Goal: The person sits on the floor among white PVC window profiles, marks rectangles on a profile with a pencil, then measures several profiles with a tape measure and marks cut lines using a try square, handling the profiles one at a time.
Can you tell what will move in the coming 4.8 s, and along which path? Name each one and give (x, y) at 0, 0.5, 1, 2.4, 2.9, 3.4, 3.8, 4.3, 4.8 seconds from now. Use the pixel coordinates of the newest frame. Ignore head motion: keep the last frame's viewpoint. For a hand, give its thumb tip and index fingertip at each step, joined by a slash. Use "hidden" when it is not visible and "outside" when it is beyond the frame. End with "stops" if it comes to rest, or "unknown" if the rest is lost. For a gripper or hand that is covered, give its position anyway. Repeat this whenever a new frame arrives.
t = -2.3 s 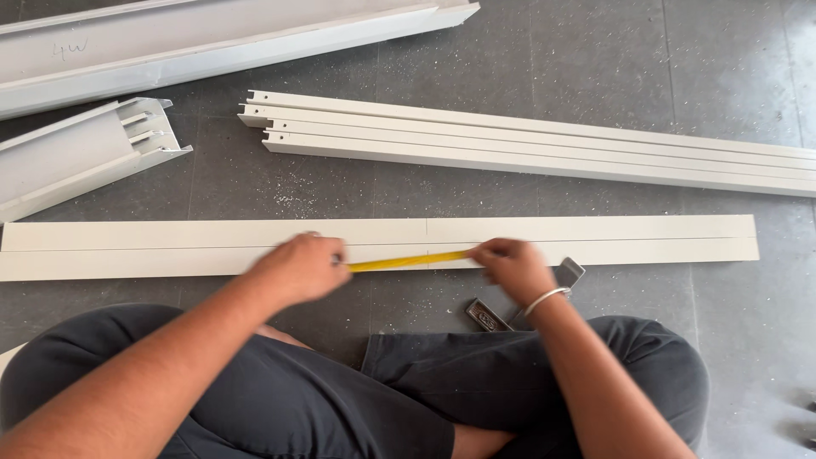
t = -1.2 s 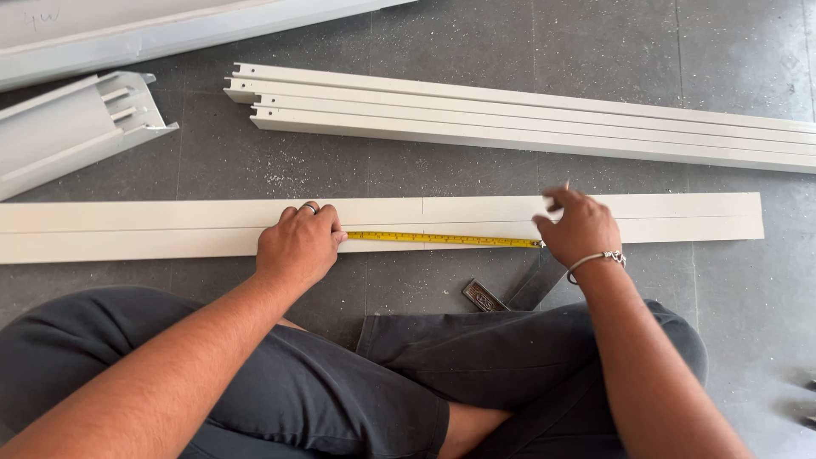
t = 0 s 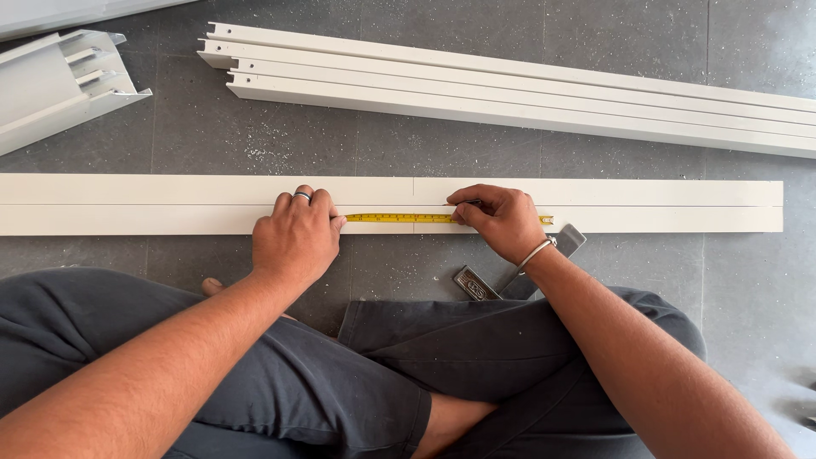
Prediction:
yellow tape measure: (421, 218) (421, 219) (421, 218) (419, 217) (414, 218) (391, 218) stops
short pencil: (459, 203) (459, 201) (460, 208) (463, 220) (461, 216) (419, 220) (417, 220) stops
right hand: (462, 209)/(453, 202) (460, 204)/(451, 197) (456, 212)/(453, 206) (454, 221)/(449, 218) (453, 216)/(445, 213) (410, 223)/(408, 216) (409, 222)/(409, 217) (409, 223)/(406, 217) (404, 224)/(402, 219)

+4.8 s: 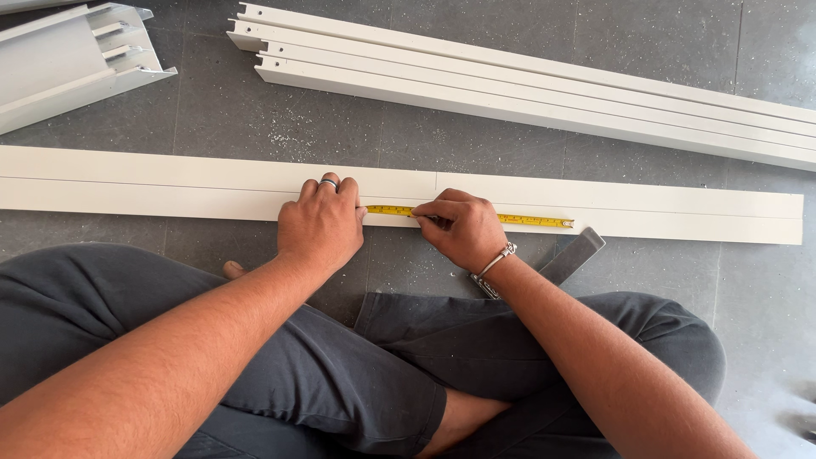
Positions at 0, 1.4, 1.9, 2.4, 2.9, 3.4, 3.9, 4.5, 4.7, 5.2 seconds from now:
yellow tape measure: (404, 212) (441, 214) stops
short pencil: (428, 217) (520, 191) (551, 197) stops
right hand: (421, 218)/(419, 213) (524, 200)/(516, 196) (545, 215)/(549, 214) stops

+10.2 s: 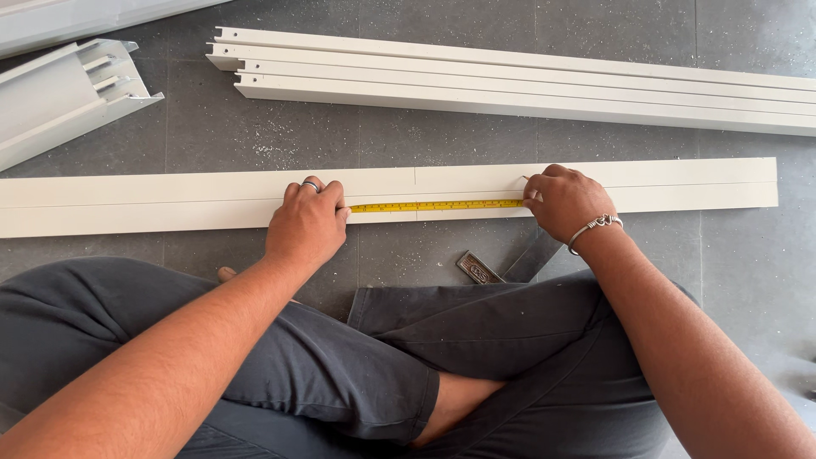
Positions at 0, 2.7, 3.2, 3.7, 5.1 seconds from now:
short pencil: (530, 180) hidden (484, 173) (479, 141) (467, 160)
dark metal try square: (522, 266) (521, 248) (436, 238) (411, 196) (419, 190)
right hand: (528, 201)/(531, 201) (535, 208)/(555, 226) (454, 183)/(456, 179) (450, 189)/(454, 134) (466, 226)/(457, 164)

